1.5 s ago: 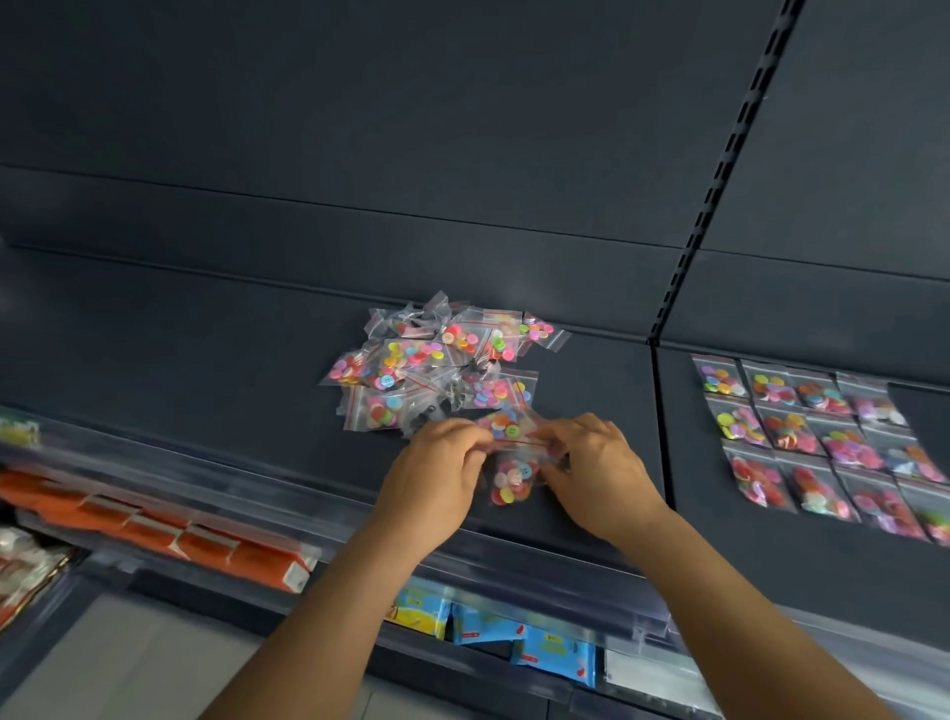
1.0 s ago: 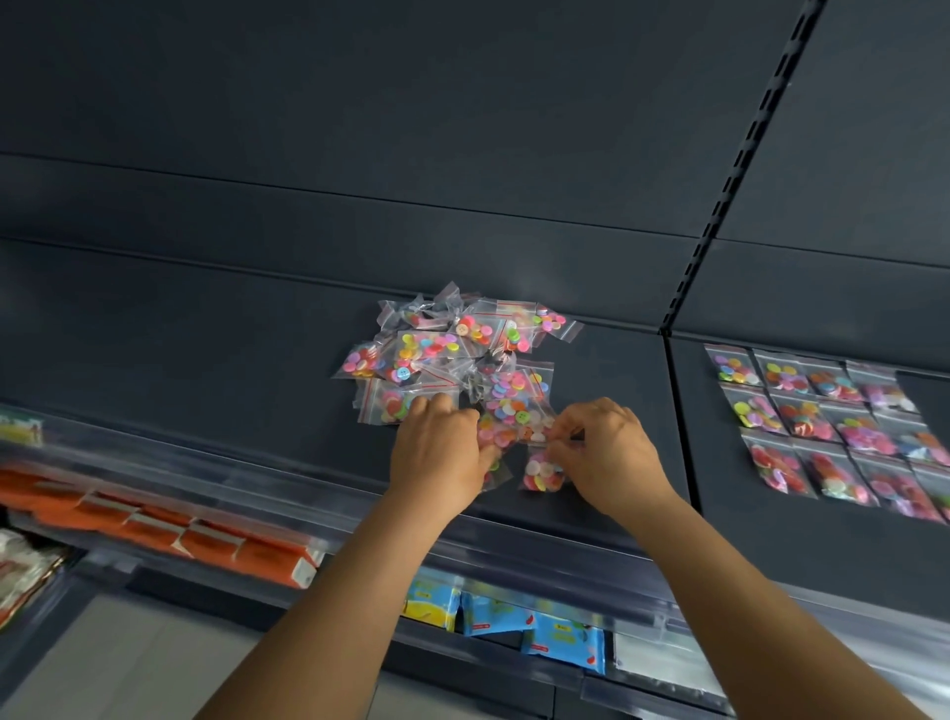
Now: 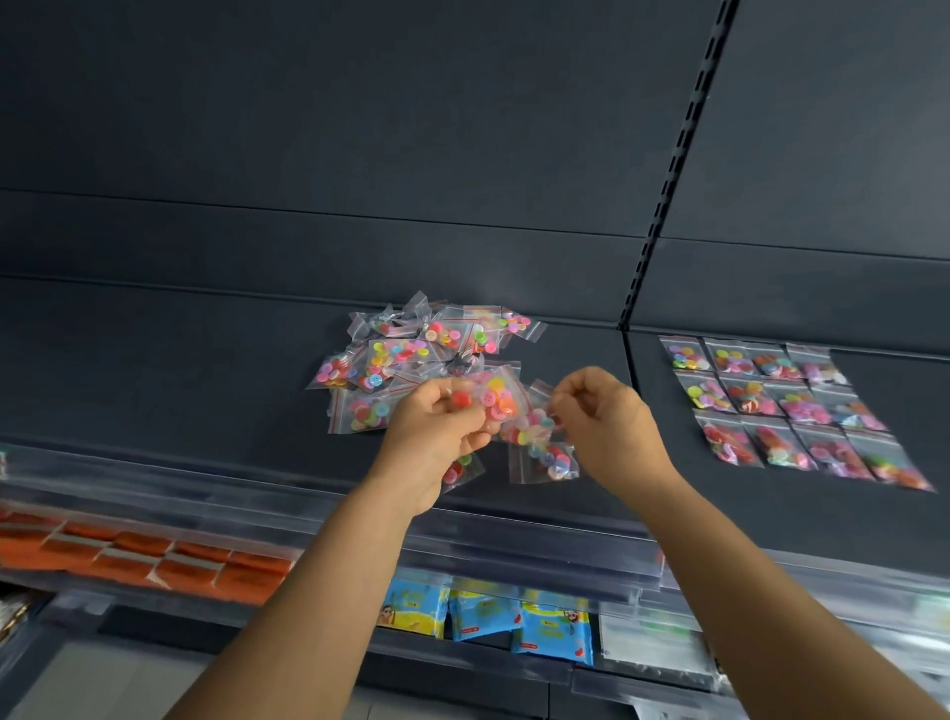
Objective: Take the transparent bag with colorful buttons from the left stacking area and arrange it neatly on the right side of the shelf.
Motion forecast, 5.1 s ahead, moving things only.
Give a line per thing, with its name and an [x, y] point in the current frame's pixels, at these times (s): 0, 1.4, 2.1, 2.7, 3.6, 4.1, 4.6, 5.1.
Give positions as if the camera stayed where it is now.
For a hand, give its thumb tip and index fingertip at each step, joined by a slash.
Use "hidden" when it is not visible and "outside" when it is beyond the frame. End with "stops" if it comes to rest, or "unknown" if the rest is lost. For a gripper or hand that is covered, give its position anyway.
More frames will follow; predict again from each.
clear bag of orange, pink and yellow buttons: [493, 398] [751, 415] [746, 432] [742, 498] [766, 506] [761, 505] stops
clear bag of pink, white and yellow buttons: [546, 404] [767, 437] [790, 446] [794, 511] [804, 509] [818, 512] stops
left hand: [482, 414]/[480, 390] [755, 408]/[766, 409] [752, 415]/[766, 426] [748, 468]/[708, 430] [796, 505]/[775, 475] [634, 454]/[620, 396] [505, 420]/[503, 406] [512, 425]/[488, 403]
right hand: [563, 396]/[556, 405] [788, 443]/[794, 433] [804, 417]/[796, 443] [823, 484]/[820, 457] [806, 511]/[801, 514] [661, 455]/[645, 407] [541, 447]/[532, 419] [556, 445]/[564, 450]

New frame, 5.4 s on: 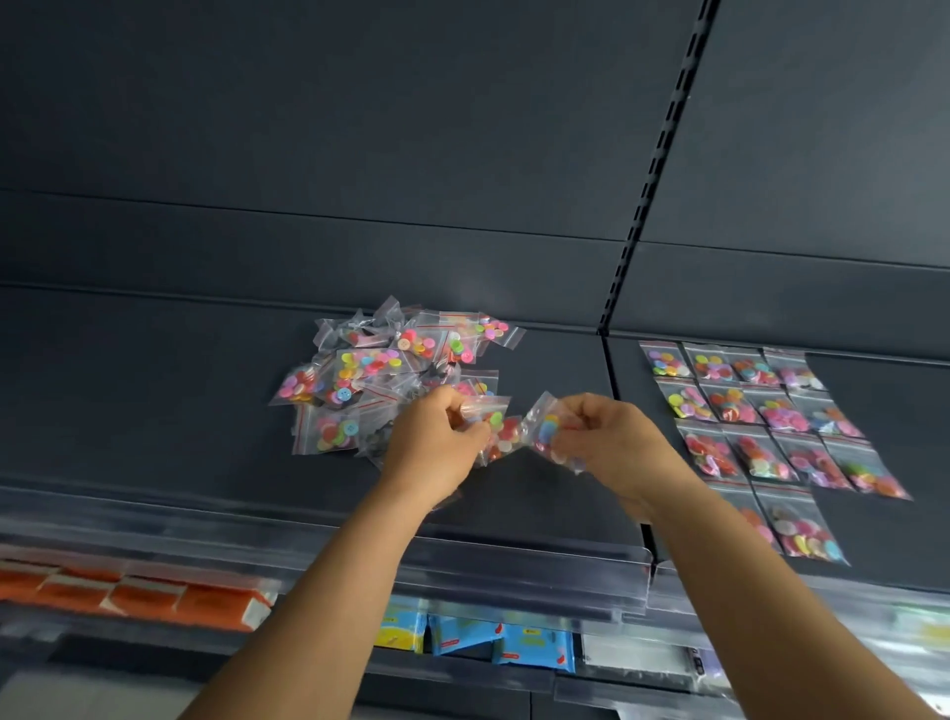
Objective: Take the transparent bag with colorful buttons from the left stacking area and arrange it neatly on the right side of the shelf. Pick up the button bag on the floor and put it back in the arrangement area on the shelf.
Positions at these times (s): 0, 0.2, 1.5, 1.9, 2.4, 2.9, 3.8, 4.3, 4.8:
clear bag of blue, white and orange buttons: [554, 430] [576, 402] outside hidden hidden hidden outside stops
clear bag of green, orange and blue buttons: [484, 422] [510, 405] [926, 491] [911, 490] [929, 499] [888, 543] [863, 538] stops
left hand: [484, 418]/[474, 422] [520, 399]/[515, 405] outside [929, 450]/[929, 459] [935, 476]/[937, 487] [890, 518]/[872, 488] [947, 631]/[938, 553] outside outside
right hand: [547, 445]/[541, 430] [559, 412]/[558, 400] outside [930, 473]/[938, 481] outside [908, 518]/[914, 526] outside/[928, 564] outside outside

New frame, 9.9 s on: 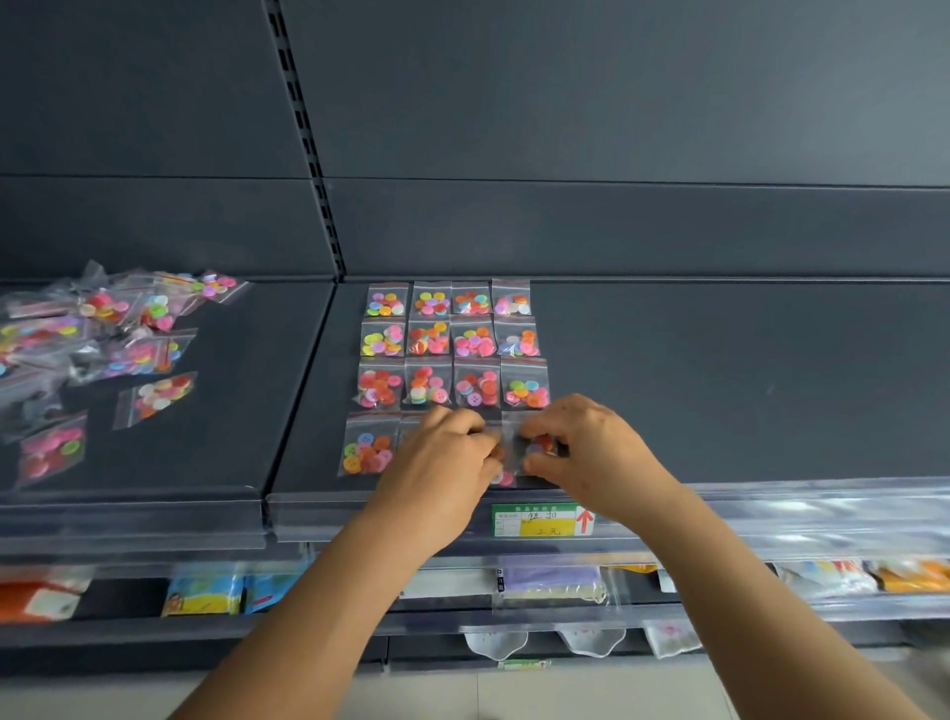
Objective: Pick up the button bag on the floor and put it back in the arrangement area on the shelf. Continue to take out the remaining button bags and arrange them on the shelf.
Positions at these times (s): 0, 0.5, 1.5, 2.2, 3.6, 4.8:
clear bag of orange and cream buttons: [156, 398] [156, 398] [156, 398] [164, 389] [268, 253] [596, 285]
clear bag of pink and blue buttons: [140, 355] [140, 355] [140, 355] [155, 367] [264, 259] [560, 287]
left hand: [502, 445]/[504, 420] [504, 452]/[495, 424] [114, 390]/[99, 327] [115, 364]/[131, 343] [251, 247]/[262, 253] [561, 271]/[549, 275]
right hand: [527, 448]/[525, 447] [529, 447]/[523, 439] [124, 401]/[136, 340] [153, 385]/[181, 351] [279, 267]/[285, 260] [610, 273]/[602, 278]

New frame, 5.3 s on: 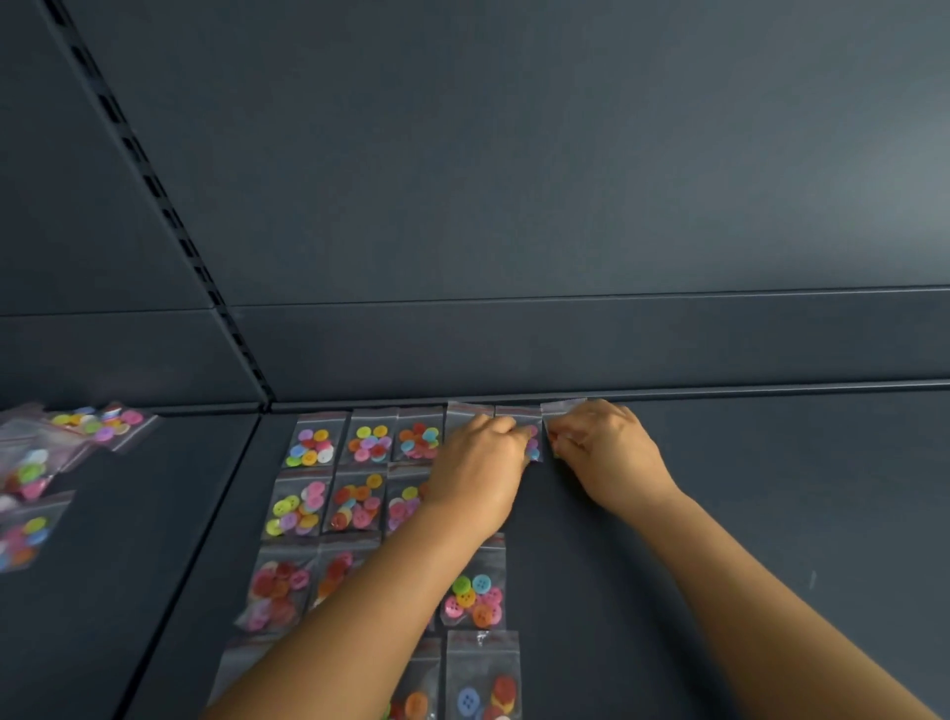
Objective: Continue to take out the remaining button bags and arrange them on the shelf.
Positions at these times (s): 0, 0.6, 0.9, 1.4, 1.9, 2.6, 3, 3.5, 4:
clear bag of green, white and pink buttons: [30, 471] [30, 471] [30, 471] [30, 471] hidden hidden [42, 460] [40, 453] [197, 429]
clear bag of mostly pink buttons: [122, 425] [122, 425] [122, 425] [122, 425] [122, 425] [137, 458] [170, 466] [147, 427] [283, 414]
left hand: [525, 443]/[530, 415] [516, 437]/[522, 406] [507, 433]/[501, 393] [261, 459]/[236, 385] [16, 499]/[9, 432] [39, 490]/[77, 458] [64, 489]/[73, 443] [47, 444]/[60, 428] [231, 436]/[237, 448]
right hand: [564, 436]/[555, 448] [560, 432]/[554, 441] [536, 430]/[532, 406] [266, 474]/[275, 396] [51, 496]/[70, 433] [109, 473]/[145, 480] [146, 472]/[181, 453] [114, 427]/[95, 422] [253, 412]/[250, 407]

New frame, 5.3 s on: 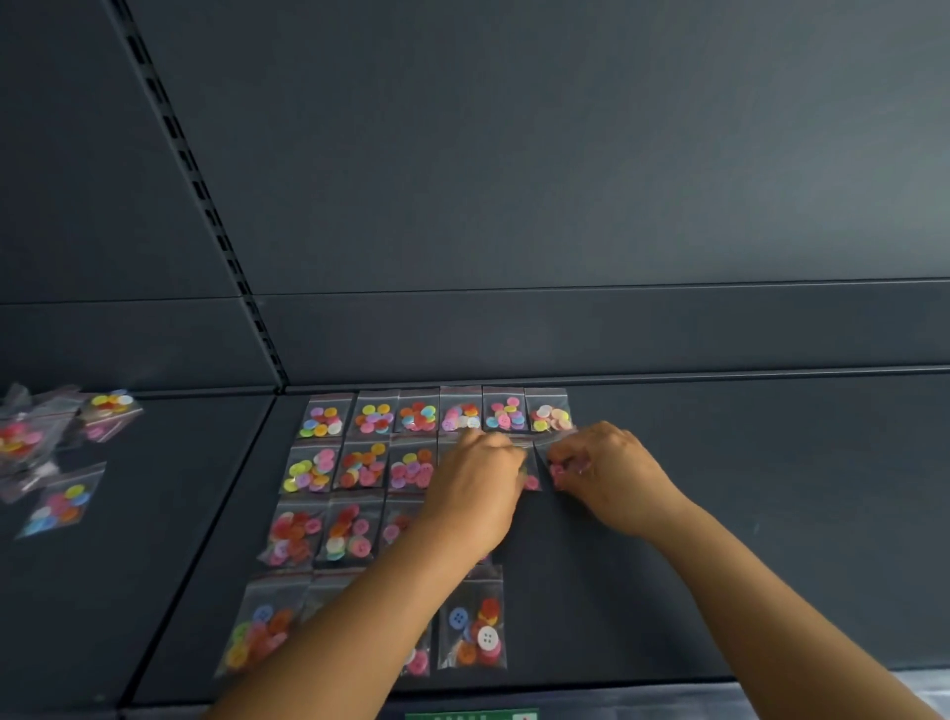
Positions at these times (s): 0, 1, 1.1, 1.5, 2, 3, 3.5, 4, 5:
clear bag of green, white and pink buttons: [524, 466] [502, 467] [500, 467] [491, 468] stops
clear bag of red, pink and yellow buttons: [18, 438] [18, 438] [18, 438] [18, 438] [11, 438] [126, 479] [115, 485] [142, 443] [104, 462]
clear bag of blue, red and green buttons: [62, 503] [62, 503] [62, 503] [62, 503] [62, 503] [144, 480] [129, 487] [100, 512] [96, 472]
left hand: [523, 459]/[526, 438] [447, 442]/[434, 382] [396, 437]/[377, 375] [132, 463]/[120, 399] [3, 473]/[1, 421] [79, 479]/[76, 441] [62, 489]/[60, 464] [100, 463]/[104, 446] [52, 451]/[56, 462]
right hand: [560, 472]/[552, 472] [453, 449]/[457, 394] [402, 447]/[409, 385] [140, 466]/[166, 398] [17, 493]/[42, 446] [139, 476]/[179, 446] [143, 475]/[136, 461] [134, 459]/[120, 460] [118, 477]/[120, 445]

